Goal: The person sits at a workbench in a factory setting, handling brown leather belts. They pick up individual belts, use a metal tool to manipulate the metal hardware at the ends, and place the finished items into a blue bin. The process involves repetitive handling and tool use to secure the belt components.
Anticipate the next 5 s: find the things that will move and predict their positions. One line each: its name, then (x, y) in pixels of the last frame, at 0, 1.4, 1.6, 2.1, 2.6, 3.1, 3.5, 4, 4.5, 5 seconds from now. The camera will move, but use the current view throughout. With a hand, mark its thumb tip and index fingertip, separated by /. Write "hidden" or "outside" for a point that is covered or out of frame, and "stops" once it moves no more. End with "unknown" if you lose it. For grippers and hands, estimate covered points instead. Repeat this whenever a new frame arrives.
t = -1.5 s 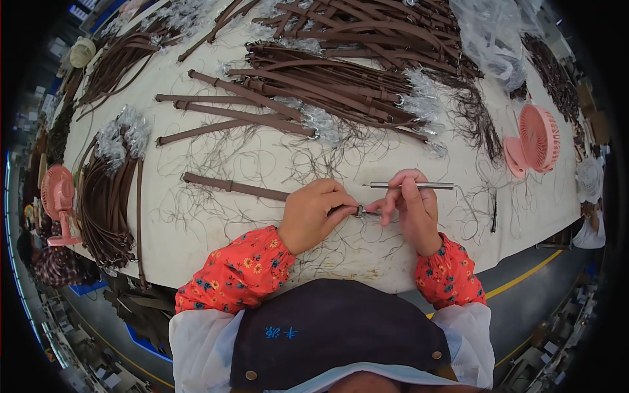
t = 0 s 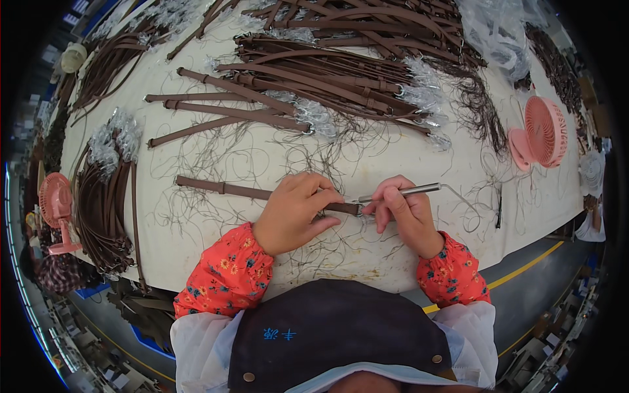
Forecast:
metal pen-shaped tool with cord: (401, 193) (397, 194) (398, 195) (399, 195) (401, 191) (394, 192) (421, 188) (457, 169) (460, 176) (483, 191)
brown leather belt: (267, 196) (270, 188) (270, 188) (270, 188) (270, 187) (266, 191) (299, 180) (325, 151) (330, 155) (346, 150)
left hand: (336, 217)/(339, 203) (336, 203)/(336, 193) (335, 202)/(333, 194) (329, 192)/(324, 184) (330, 208)/(335, 197) (331, 201)/(332, 190) (286, 192)/(292, 176) (168, 166)/(170, 146) (248, 182)/(238, 181) (163, 163)/(165, 165)
right hand: (390, 188)/(375, 199) (384, 194)/(372, 203) (383, 194)/(371, 206) (383, 193)/(370, 202) (392, 190)/(375, 187) (378, 196)/(372, 185) (395, 184)/(400, 178) (435, 162)/(440, 156) (441, 164)/(445, 158) (466, 175)/(470, 169)

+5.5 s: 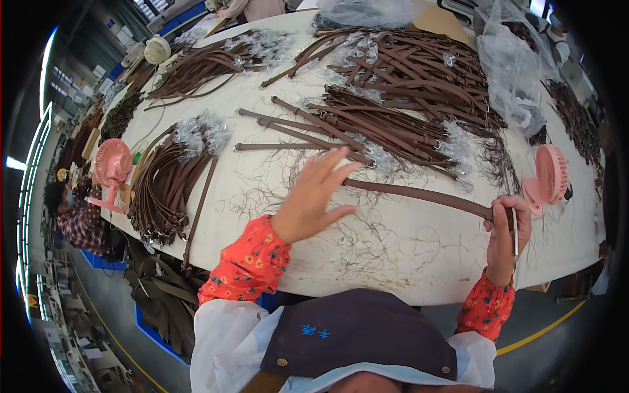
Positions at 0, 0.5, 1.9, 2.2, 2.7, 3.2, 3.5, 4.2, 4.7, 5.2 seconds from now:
metal pen-shaped tool with cord: (513, 216) (466, 215) (425, 213) (438, 225) (425, 222) (402, 226) (415, 227) (439, 219) (438, 217) (450, 220)
brown leather belt: (418, 194) (271, 118) (176, 191) stops
brown leather belt: (313, 140) (313, 140) (357, 185) (375, 214) (399, 214) (404, 226) (398, 227) (369, 205) (378, 199) (362, 202)
left hand: (349, 207)/(355, 174) (231, 114)/(235, 103) (359, 189)/(366, 183) (363, 218)/(363, 210) (348, 214)/(347, 205) (350, 219)/(356, 210) (345, 217)/(358, 207) (315, 185)/(322, 178) (360, 210)/(369, 191) (319, 196)/(319, 195)
right hand: (498, 206)/(503, 200) (453, 208)/(444, 205) (410, 215)/(414, 204) (423, 226)/(425, 219) (408, 227)/(413, 214) (383, 234)/(391, 225) (399, 234)/(404, 228) (422, 229)/(424, 218) (417, 223)/(422, 216) (432, 220)/(434, 213)

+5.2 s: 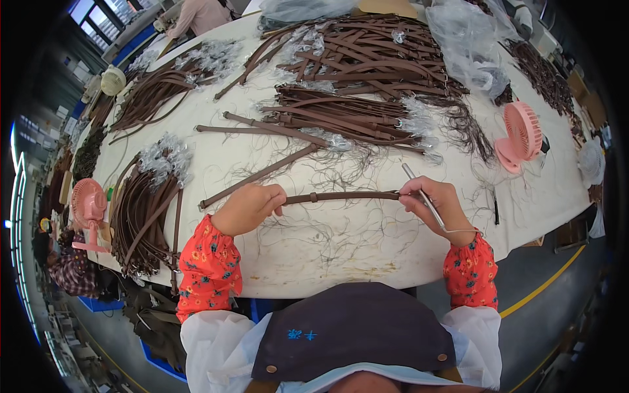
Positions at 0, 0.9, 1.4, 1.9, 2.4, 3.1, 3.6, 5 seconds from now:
metal pen-shaped tool with cord: (424, 196) (399, 198) (396, 201) (400, 200) (405, 197) (421, 198) (423, 203) (404, 194)
brown leather belt: (329, 196) (118, 173) (102, 169) (117, 189) (117, 189) hidden hidden hidden
brown leather belt: hidden hidden hidden (177, 219) (180, 221) (104, 220) (122, 191) (122, 191)
left hand: (286, 198)/(286, 197) (129, 168)/(133, 155) (106, 168)/(103, 160) (148, 196)/(135, 186) (175, 230)/(170, 226) (98, 187)/(95, 178) (150, 220)/(136, 201) (180, 176)/(163, 159)
right hand: (405, 200)/(405, 193) (382, 200)/(382, 192) (381, 203)/(379, 194) (386, 203)/(384, 197) (390, 196)/(387, 193) (403, 185)/(400, 179) (405, 190)/(402, 185) (386, 184)/(381, 177)

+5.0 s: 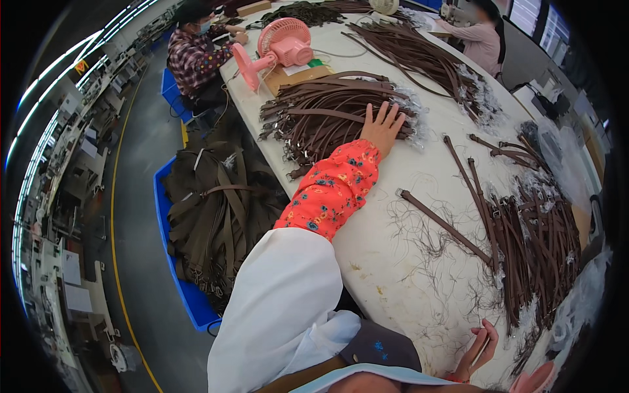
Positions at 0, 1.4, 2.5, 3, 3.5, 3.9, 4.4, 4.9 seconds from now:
metal pen-shaped tool with cord: (483, 347) (484, 351) (489, 341) (493, 347) (490, 372) (483, 372) (478, 323) (487, 316)
brown leather belt: (484, 206) (484, 206) (482, 215) (473, 248) (475, 297) (455, 329) (463, 324) (462, 321)
brown leather strap: (226, 188) (204, 96) hidden hidden hidden hidden hidden hidden
left hand: (394, 140)/(402, 114) (198, 101)/(194, 95) (475, 242)/(491, 239) (485, 277)/(495, 280) (464, 270)/(472, 267) (451, 290)/(445, 288) (452, 282)/(454, 279) (444, 297)/(452, 295)
right hand: (485, 331)/(487, 324) (488, 334)/(490, 328) (491, 331)/(490, 322) (486, 332)/(499, 333) (491, 359)/(495, 358) (484, 361)/(490, 358) (479, 312)/(474, 303) (488, 310)/(479, 303)

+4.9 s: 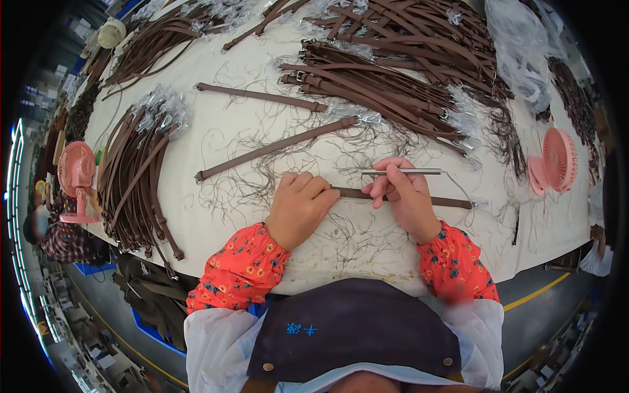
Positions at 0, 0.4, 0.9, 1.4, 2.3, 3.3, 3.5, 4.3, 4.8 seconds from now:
metal pen-shaped tool with cord: (401, 171) (400, 174) (358, 197) (413, 201) (366, 175) (365, 175) (365, 175) (368, 168) (363, 173)
brown leather belt: (385, 196) (386, 196) (383, 199) (376, 201) (373, 198) (372, 198) (369, 197) (375, 197) (374, 196)
left hand: (332, 203)/(335, 194) (329, 238)/(332, 223) (328, 207)/(329, 193) (311, 201)/(314, 186) (307, 195)/(305, 188) (307, 195)/(305, 188) unknown
right hand: (393, 166)/(375, 169) (390, 168)/(374, 170) (338, 210)/(339, 194) (398, 198)/(395, 191) (348, 174)/(339, 182) unknown

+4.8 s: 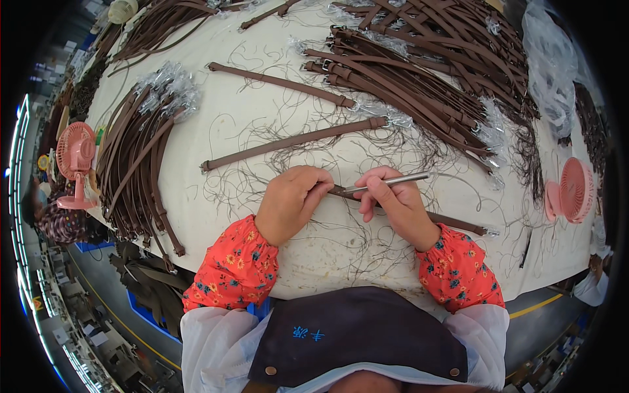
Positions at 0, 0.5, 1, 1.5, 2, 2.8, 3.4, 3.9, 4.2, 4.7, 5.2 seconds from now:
metal pen-shaped tool with cord: (388, 182) (388, 182) (387, 182) (410, 171) (405, 190) (409, 184) (397, 183) (405, 180) (411, 183) (408, 184) (417, 183)
left hand: (325, 186)/(328, 181) (326, 185)/(328, 179) (326, 185)/(328, 179) (331, 196)/(338, 184) (332, 189)/(337, 176) (334, 187)/(337, 181) (336, 187)/(337, 180) (325, 173)/(322, 168) (291, 146)/(282, 138) (328, 189)/(331, 186) (341, 193)/(350, 177)

